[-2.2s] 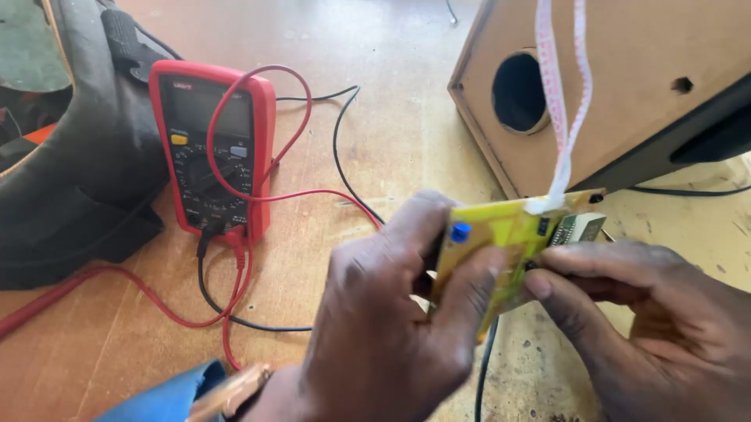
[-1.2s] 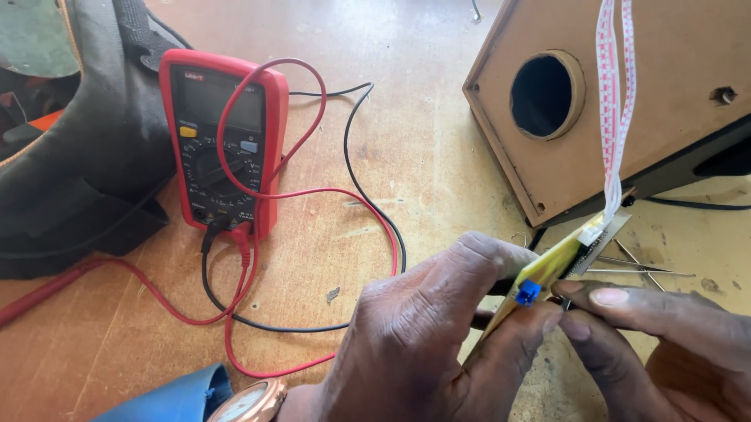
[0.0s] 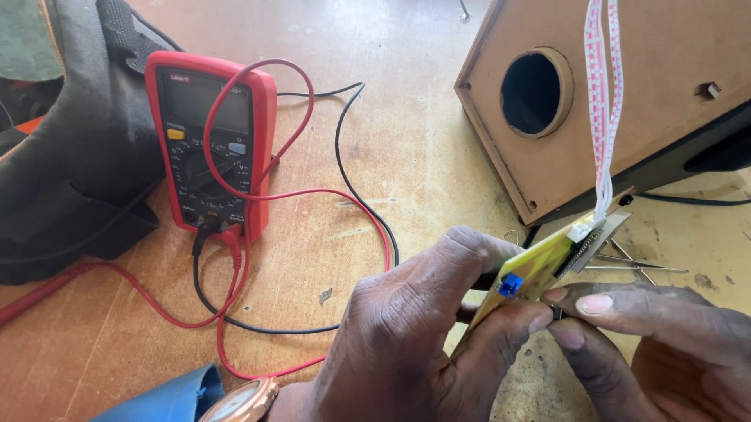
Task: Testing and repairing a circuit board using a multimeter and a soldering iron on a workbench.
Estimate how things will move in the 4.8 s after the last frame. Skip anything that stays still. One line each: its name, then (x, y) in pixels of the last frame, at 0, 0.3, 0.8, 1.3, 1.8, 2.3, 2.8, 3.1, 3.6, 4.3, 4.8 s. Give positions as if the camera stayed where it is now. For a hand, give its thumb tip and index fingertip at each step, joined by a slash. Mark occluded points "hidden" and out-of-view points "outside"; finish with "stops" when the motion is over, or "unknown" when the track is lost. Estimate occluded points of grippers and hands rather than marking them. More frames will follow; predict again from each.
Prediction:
green and yellow circuit board: (540, 267) (535, 266) (538, 274) (543, 279) (548, 269) (559, 269) (553, 277) (555, 276) (546, 270) (582, 255) (582, 255)
small black push-button switch: (556, 312) (573, 294) (562, 281) (555, 284) (563, 284) (578, 287) hidden hidden hidden hidden hidden
left hand: (539, 304)/(534, 272) (535, 293)/(521, 265) (521, 289)/(502, 260) (527, 292)/(513, 260) (537, 309)/(520, 262) (549, 323)/(549, 263) (545, 328)/(550, 278) (547, 328)/(551, 275) (541, 319)/(549, 272) (515, 315)/(557, 281) (511, 308)/(558, 283)
right hand: (559, 327)/(594, 294) (576, 310)/(622, 279) (566, 289)/(577, 268) (556, 293)/(580, 274) (566, 291)/(592, 278) (571, 294)/(607, 282) (561, 289)/(593, 271) (565, 287)/(598, 275) (565, 292)/(571, 272) (567, 283)/(592, 270) (559, 281)/(583, 281)

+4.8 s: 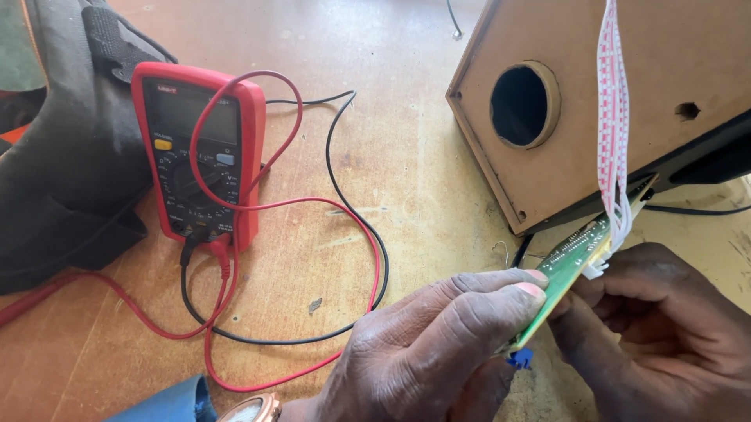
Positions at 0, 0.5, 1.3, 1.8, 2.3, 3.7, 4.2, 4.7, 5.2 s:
green and yellow circuit board: (566, 270) (566, 267) (569, 265) (589, 279) (531, 290) (514, 263) (496, 268) (506, 263) (506, 256)
left hand: (495, 324)/(539, 300) (515, 345)/(538, 298) (485, 320)/(540, 297) (515, 306)/(536, 262) (460, 246)/(458, 192) (471, 311)/(462, 265) (463, 265)/(496, 229) (477, 273)/(493, 203) (494, 281)/(485, 224)
right hand: (545, 293)/(568, 293) (551, 296)/(575, 293) (550, 300)/(575, 278) (593, 331)/(582, 299) (730, 251)/(710, 254) (630, 256)/(616, 228) (619, 289)/(621, 253) (642, 294)/(635, 259) (615, 283)/(615, 249)

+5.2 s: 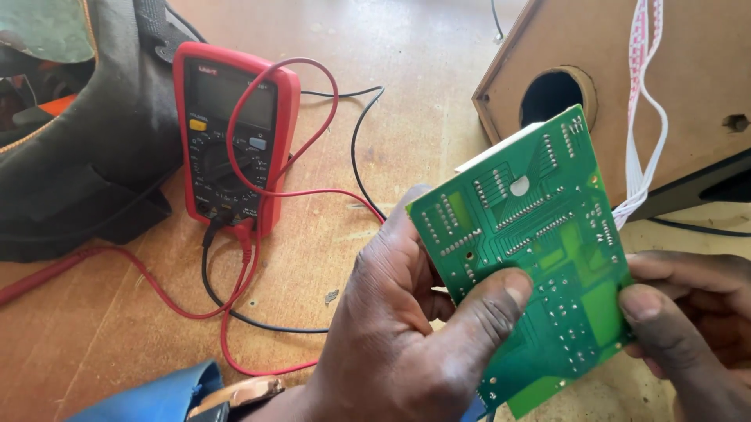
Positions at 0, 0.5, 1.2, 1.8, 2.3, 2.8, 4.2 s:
green and yellow circuit board: (528, 258) (547, 255) (536, 252) (505, 253) (494, 241) (503, 252) (516, 235)
small clear-handled screwdriver: hidden hidden hidden (664, 323) (664, 323) (665, 323) (608, 301)
left hand: (526, 278)/(516, 222) (520, 294)/(510, 269) (522, 310)/(495, 257) (500, 275)/(489, 200) (490, 263)/(483, 194) (497, 272)/(491, 195) (493, 297)/(491, 225)
right hand: (635, 294)/(636, 260) (556, 298)/(577, 272) (557, 285)/(561, 289) (666, 343)/(672, 306) unknown

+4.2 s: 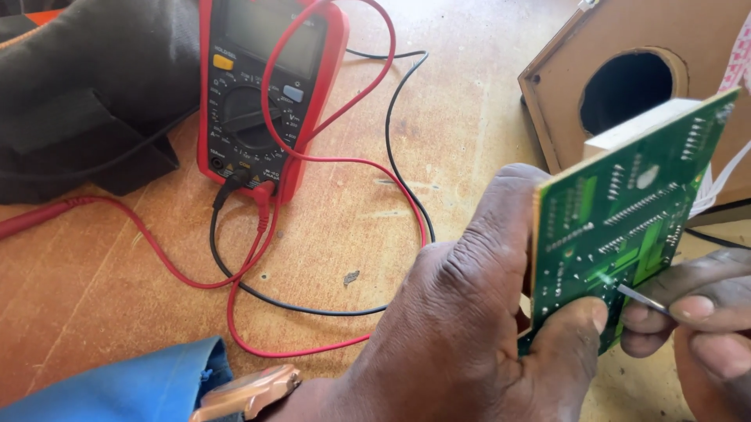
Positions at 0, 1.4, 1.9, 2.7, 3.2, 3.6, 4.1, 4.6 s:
small clear-handled screwdriver: (686, 319) (679, 317) (675, 315) (689, 327) (678, 317) (686, 317) (675, 305) (676, 303)
left hand: (583, 305)/(582, 219) (584, 309)/(560, 239) (590, 311)/(562, 259) (602, 317)/(593, 242) (602, 319)/(587, 249) (591, 310)/(574, 251) (590, 315)/(570, 256) (598, 316)/(575, 259)
right hand: (716, 332)/(687, 305) (715, 338)/(679, 306) (712, 337)/(677, 312) (713, 342)/(689, 319) (702, 330)/(682, 308) (712, 329)/(684, 308) (711, 327)/(687, 304) (708, 318)/(680, 295)

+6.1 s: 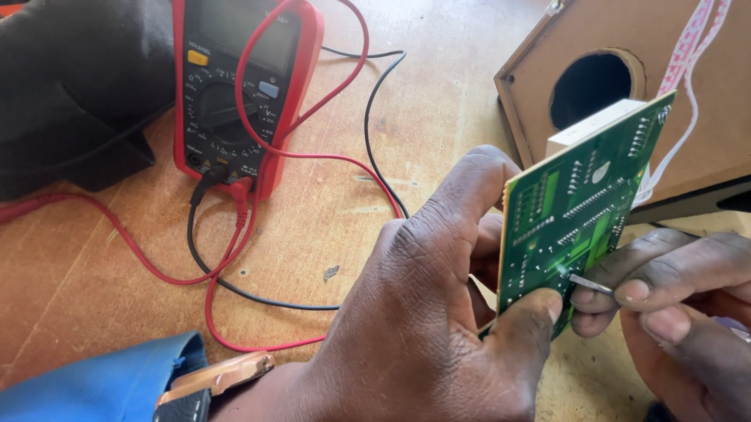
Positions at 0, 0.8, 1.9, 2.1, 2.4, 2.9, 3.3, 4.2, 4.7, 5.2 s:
green and yellow circuit board: (575, 229) (580, 225) (577, 226) (578, 225) (586, 220) (587, 221) (580, 219) (589, 223) (616, 213) (552, 262)
small clear-handled screwdriver: (628, 297) (628, 297) (630, 299) (628, 297) (647, 305) (637, 302) (638, 299) (633, 292) (750, 311) outside
left hand: (538, 297)/(530, 244) (549, 300)/(529, 253) (550, 294)/(516, 251) (551, 283)/(524, 250) (544, 268)/(530, 244) (555, 246)/(558, 248) (558, 242)/(574, 258) (620, 241)/(641, 288) (648, 278)/(651, 315) (650, 316)/(627, 331)
right hand: (655, 314)/(632, 293) (657, 317)/(635, 294) (656, 313)/(635, 293) (657, 309)/(633, 292) (680, 313)/(650, 300) (668, 318)/(643, 300) (675, 313)/(645, 293) (661, 313)/(640, 293) outside/(697, 278) (711, 266)/(626, 253)

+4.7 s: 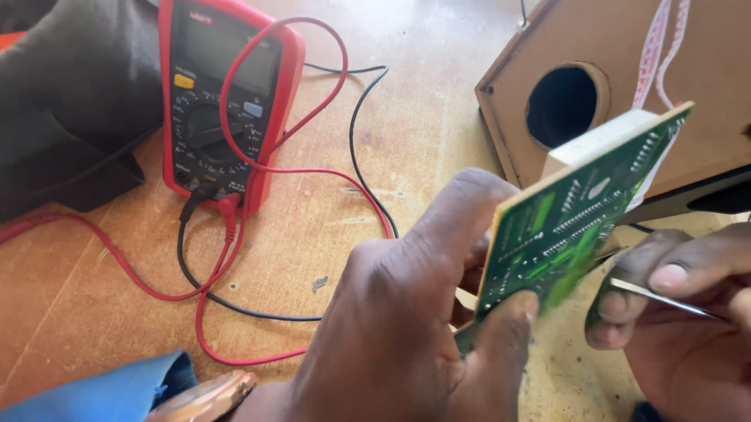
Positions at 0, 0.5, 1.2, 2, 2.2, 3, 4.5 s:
green and yellow circuit board: (563, 229) (531, 271) (541, 283) (544, 297) (553, 280) (471, 197) (448, 214)
small clear-handled screwdriver: (710, 314) outside outside (694, 316) (665, 303) (588, 266) (590, 355)
left hand: (591, 290)/(599, 324) (601, 325)/(585, 339) (548, 304)/(556, 290) (541, 296)/(542, 289) (518, 288)/(533, 273) (453, 209)/(470, 165) (223, 53)/(233, 44)
right hand: (749, 295)/(661, 283) (682, 270)/(604, 259) (664, 283)/(592, 272) (672, 288)/(603, 255) (584, 285)/(565, 274) (591, 281)/(597, 248) (234, 171)/(306, 209)

